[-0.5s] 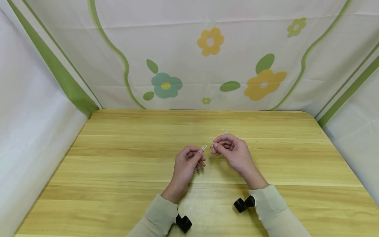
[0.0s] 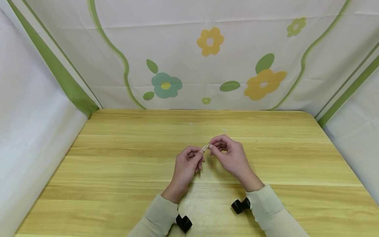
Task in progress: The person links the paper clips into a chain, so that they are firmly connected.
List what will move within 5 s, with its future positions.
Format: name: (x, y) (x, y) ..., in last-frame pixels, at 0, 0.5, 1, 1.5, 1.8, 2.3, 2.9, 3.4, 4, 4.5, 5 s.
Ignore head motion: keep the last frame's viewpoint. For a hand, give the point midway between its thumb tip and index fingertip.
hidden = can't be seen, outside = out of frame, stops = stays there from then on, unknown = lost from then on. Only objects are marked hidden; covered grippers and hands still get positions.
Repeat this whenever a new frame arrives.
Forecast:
white paper clip: (209, 145) (208, 146) (207, 146) (208, 146) (211, 145) (207, 151) (201, 147) stops
white paper clip: (224, 131) (224, 131) (224, 131) (224, 131) (224, 131) (224, 131) (224, 131) (224, 134) (218, 138) (216, 142) (215, 145)
right hand: (210, 146) (209, 146) (208, 147) (209, 146) (211, 145) (208, 147) (227, 131) (227, 135) (220, 139) (217, 142) (215, 144)

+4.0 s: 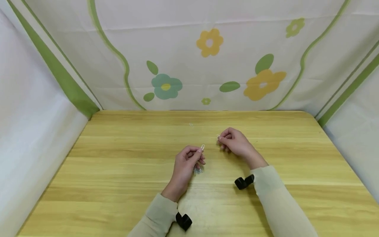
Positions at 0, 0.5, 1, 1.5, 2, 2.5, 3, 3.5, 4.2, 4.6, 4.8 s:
white paper clip: (219, 138) (216, 142) (215, 145) (212, 145) (211, 146) (209, 148) (208, 150) (207, 152) (211, 146) (211, 147) (208, 150)
right hand: (220, 139) (217, 142) (215, 144) (213, 143) (212, 144) (210, 148) (208, 150) (207, 152) (212, 143) (213, 143) (210, 145)

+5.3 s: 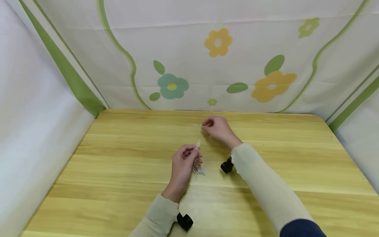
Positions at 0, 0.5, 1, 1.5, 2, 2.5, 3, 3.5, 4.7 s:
white paper clip chain: (197, 169) (191, 168) (190, 168) (200, 167) (202, 166) (204, 167) stops
white paper clip: (198, 143) (188, 140) (188, 140) (202, 140) (208, 134) (218, 134) (220, 138) (221, 142) (220, 139)
white paper clip: (196, 125) (197, 126) (207, 124) (217, 136) (222, 138) (228, 135) (228, 136) (225, 139) (232, 134)
left hand: (200, 149) (189, 145) (189, 145) (202, 145) (209, 140) (218, 140) (219, 143) (222, 145) (219, 144)
right hand: (203, 127) (199, 128) (209, 127) (218, 138) (223, 139) (229, 135) (227, 136) (224, 136) (231, 134)

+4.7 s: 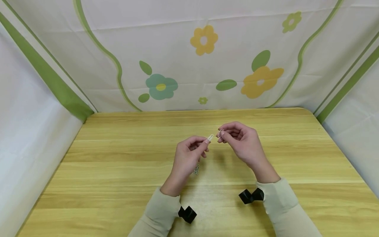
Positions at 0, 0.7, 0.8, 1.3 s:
white paper clip: (221, 133) (215, 135) stops
right hand: (221, 132) (216, 136) (216, 137) (214, 139)

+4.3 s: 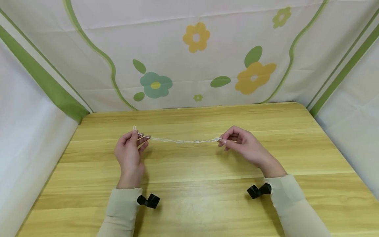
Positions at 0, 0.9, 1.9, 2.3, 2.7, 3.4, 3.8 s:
white paper clip chain: (179, 142) (172, 144) (181, 143) (199, 152) (212, 155) (211, 156) (209, 155)
left hand: (135, 131) (130, 127) (137, 125) (180, 131) (209, 142) (215, 147) (212, 147)
right hand: (223, 142) (210, 153) (225, 136) (221, 139) (219, 138) (217, 137) (215, 137)

